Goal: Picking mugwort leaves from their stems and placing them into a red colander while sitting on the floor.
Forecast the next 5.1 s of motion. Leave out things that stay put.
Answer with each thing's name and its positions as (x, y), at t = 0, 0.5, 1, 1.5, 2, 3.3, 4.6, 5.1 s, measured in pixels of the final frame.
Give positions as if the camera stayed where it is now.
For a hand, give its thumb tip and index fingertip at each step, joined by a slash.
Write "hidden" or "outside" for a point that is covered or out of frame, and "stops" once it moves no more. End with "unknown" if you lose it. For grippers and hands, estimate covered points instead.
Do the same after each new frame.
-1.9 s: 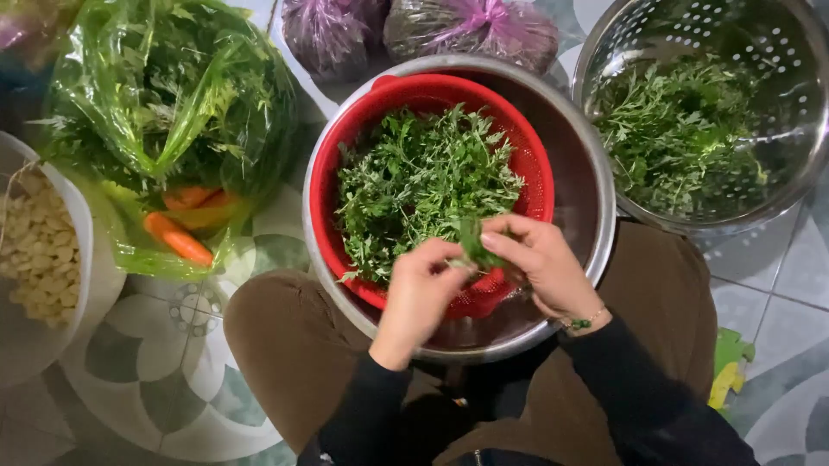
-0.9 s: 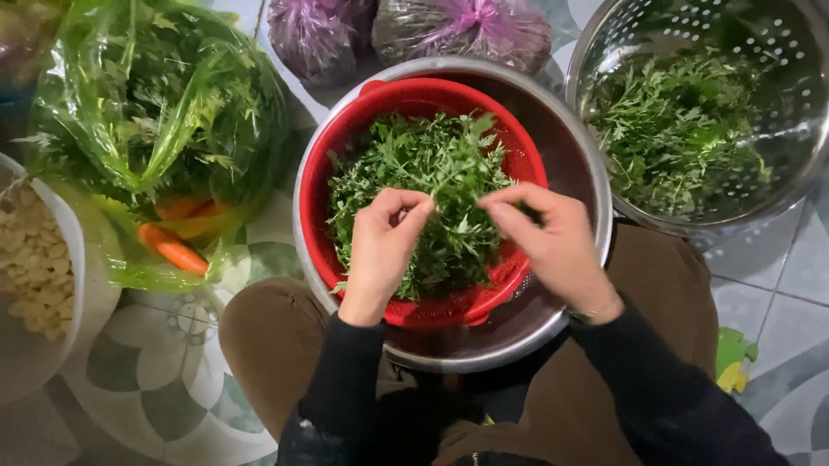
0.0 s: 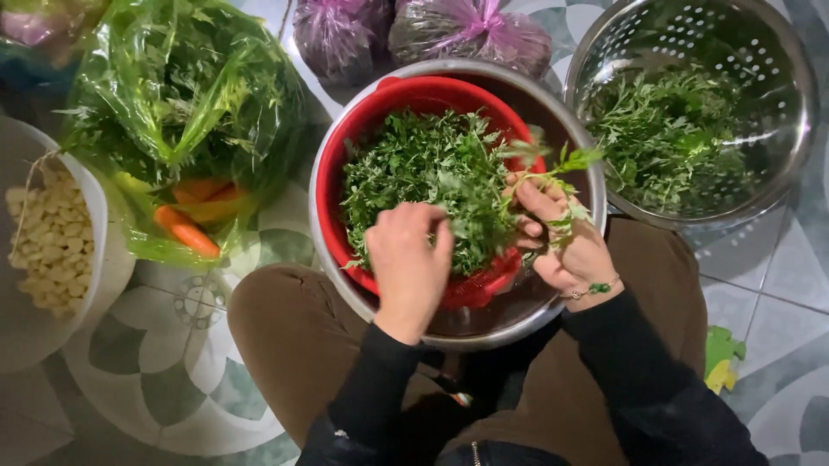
mugwort sprig: (544, 192) (526, 201) (704, 122) hidden hidden hidden hidden hidden
mugwort sprig: hidden hidden (450, 221) (465, 231) (501, 235) hidden hidden hidden
left hand: (444, 227)/(444, 220) (491, 223)/(484, 220) (404, 211)/(420, 198) (413, 219)/(428, 211) (465, 228)/(478, 225) (424, 199)/(432, 200) (480, 188)/(472, 187) (423, 209)/(426, 190)
right hand: (524, 182)/(519, 185) (499, 193)/(493, 195) (671, 125)/(683, 116) (482, 233)/(477, 213) (499, 234)/(500, 223) (473, 275)/(477, 268) (585, 205)/(589, 167) (509, 175)/(511, 183)

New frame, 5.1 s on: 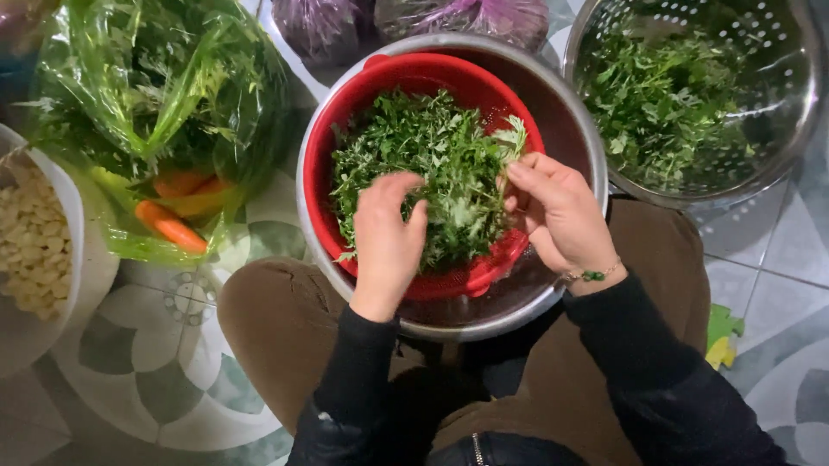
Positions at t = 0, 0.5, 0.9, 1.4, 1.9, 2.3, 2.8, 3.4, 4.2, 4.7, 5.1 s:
bunch of mugwort sprigs: (505, 155) (489, 191) (493, 208) (478, 267) (588, 198) hidden hidden hidden hidden hidden hidden
mugwort sprig: hidden hidden hidden hidden hidden (419, 195) (425, 189) (400, 205) hidden hidden hidden
small mugwort sprig: hidden hidden hidden hidden hidden hidden hidden hidden (501, 226) (479, 270) (486, 277)
left hand: (421, 202)/(424, 181) (486, 239)/(485, 235) (492, 252)/(483, 242) (458, 281)/(457, 266) (477, 234)/(476, 207) (385, 217)/(391, 187) (387, 204)/(390, 190) (360, 211)/(360, 210) (472, 229)/(490, 192) (448, 270)/(467, 258) (396, 196)/(419, 159)
right hand: (511, 164)/(513, 172) (506, 200)/(501, 202) (492, 233)/(504, 219) (475, 303)/(475, 292) (619, 219)/(600, 198) (654, 180)/(661, 151) (623, 194)/(622, 166) (467, 195)/(472, 183) (525, 233)/(517, 223) (486, 269)/(477, 265) (483, 261)/(481, 267)

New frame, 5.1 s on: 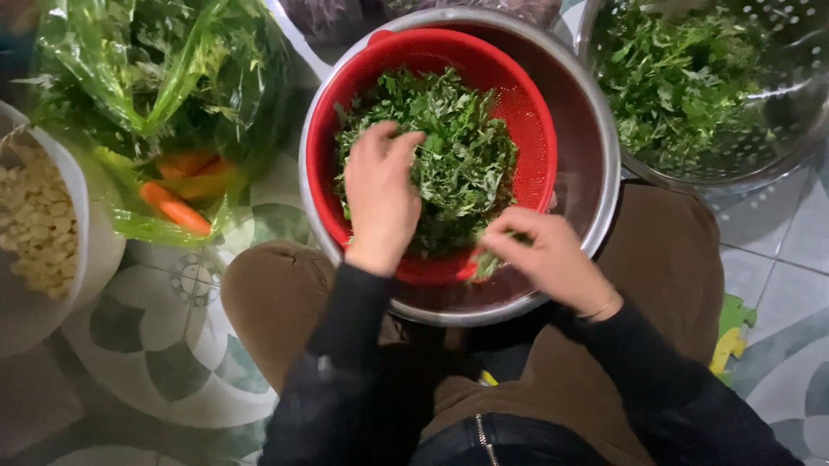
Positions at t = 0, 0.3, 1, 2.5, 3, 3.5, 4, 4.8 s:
small mugwort sprig: (490, 259) (542, 226) (503, 167) (548, 200) hidden hidden hidden hidden
mugwort sprig: hidden hidden hidden hidden hidden (465, 205) (533, 189) hidden
left hand: (397, 177)/(420, 138) (407, 175)/(410, 172) (390, 166)/(410, 121) (422, 209)/(424, 192) (424, 187)/(424, 187) (432, 210)/(437, 206) (533, 220)/(525, 152) (486, 196)/(491, 183)
right hand: (486, 242)/(484, 248) (533, 187)/(527, 195) (497, 162)/(493, 169) (524, 190)/(525, 183) (681, 109)/(692, 71) (490, 201)/(485, 199) (554, 185)/(548, 180) (545, 199)/(552, 152)

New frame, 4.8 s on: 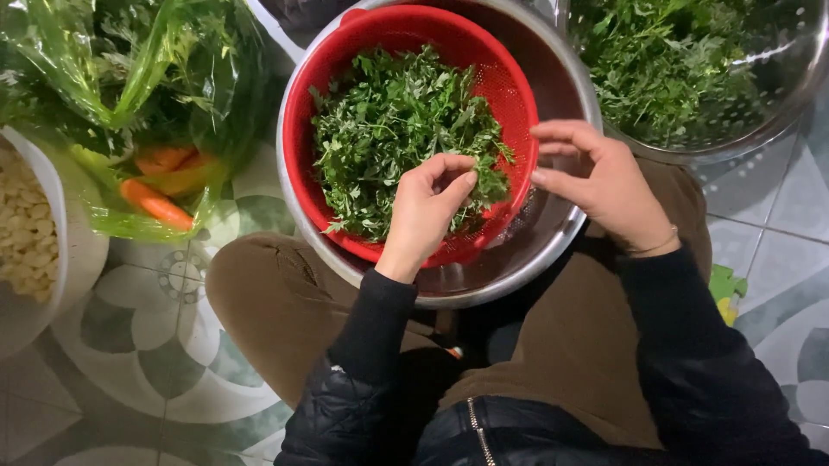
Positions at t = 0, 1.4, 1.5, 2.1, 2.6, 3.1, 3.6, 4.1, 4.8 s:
left hand: (471, 181)/(475, 167) (448, 200)/(449, 194) (439, 193)/(428, 164) (431, 185)/(432, 183) (411, 178)/(413, 175) (480, 179)/(474, 142) (363, 185)/(345, 156) (374, 170)/(364, 119) (440, 255)/(430, 254)
right hand: (531, 182)/(537, 132) (465, 163)/(462, 157) (476, 157)/(476, 156) (641, 138)/(638, 111) (502, 161)/(516, 149) (532, 185)/(535, 174) (519, 192)/(517, 146) (540, 181)/(531, 159) (516, 167)/(508, 159)

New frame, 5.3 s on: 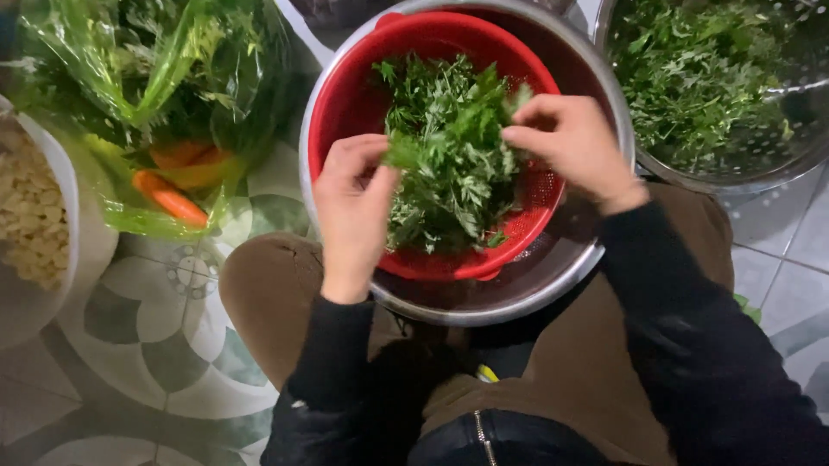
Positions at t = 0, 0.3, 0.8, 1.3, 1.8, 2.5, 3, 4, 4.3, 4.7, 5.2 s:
mugwort sprig: (453, 140) (464, 168) (475, 183) (741, 65) hidden hidden hidden hidden hidden hidden hidden
mugwort sprig: hidden hidden hidden hidden hidden (500, 173) (543, 171) hidden hidden hidden hidden
mugwort sprig: hidden hidden hidden hidden hidden hidden hidden (479, 193) (514, 214) hidden hidden
left hand: (396, 167)/(400, 153) (408, 157)/(409, 156) (511, 220)/(486, 175) (412, 196)/(410, 180) (451, 174)/(453, 176) (402, 201)/(408, 187) (422, 182)/(420, 156) (454, 203)/(453, 186) (503, 234)/(501, 216) (457, 182)/(456, 177) (492, 220)/(490, 212)
right hand: (508, 144)/(512, 130) (536, 170)/(535, 163) (486, 182)/(484, 173) (773, 86)/outside (489, 179)/(491, 175) (485, 185)/(495, 164) (561, 168)/(557, 159) (477, 279)/(507, 125) (532, 237)/(504, 203) (771, 122)/outside (522, 189)/(515, 180)

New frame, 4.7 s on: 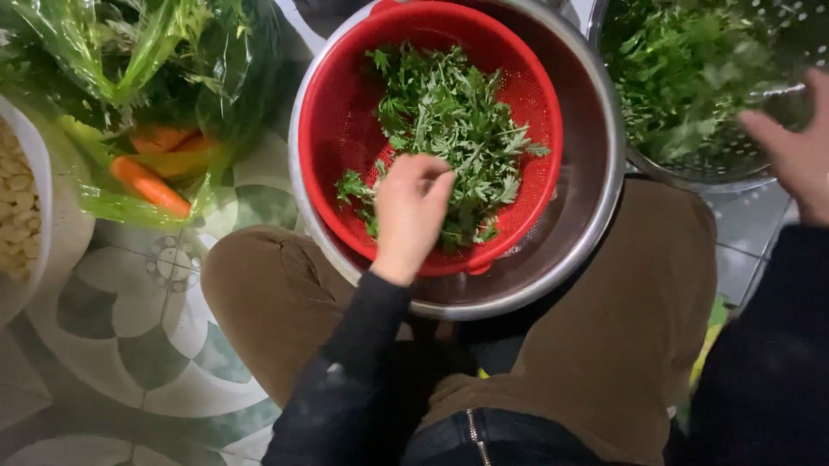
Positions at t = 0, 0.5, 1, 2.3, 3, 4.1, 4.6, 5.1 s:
bunch of mugwort sprigs: hidden (485, 181) (469, 242) (479, 184) (539, 174) hidden hidden hidden
pile of mugwort leaves: (448, 132) (448, 132) (448, 132) (448, 132) (448, 132) (453, 139) (471, 131) (447, 155)
left hand: (446, 179)/(445, 174) (481, 217)/(479, 210) (458, 239)/(465, 235) (470, 216)/(476, 185) (502, 218)/(506, 202) (419, 87)/(370, 77) (459, 158)/(463, 127) (485, 262)/(484, 250)
right hand: (748, 122)/(804, 69) (510, 186)/(503, 177) (478, 247)/(473, 247) (502, 173)/(501, 170) (556, 158)/(540, 169) (758, 129)/(786, 86) (582, 171)/(581, 115) (542, 176)/(529, 164)

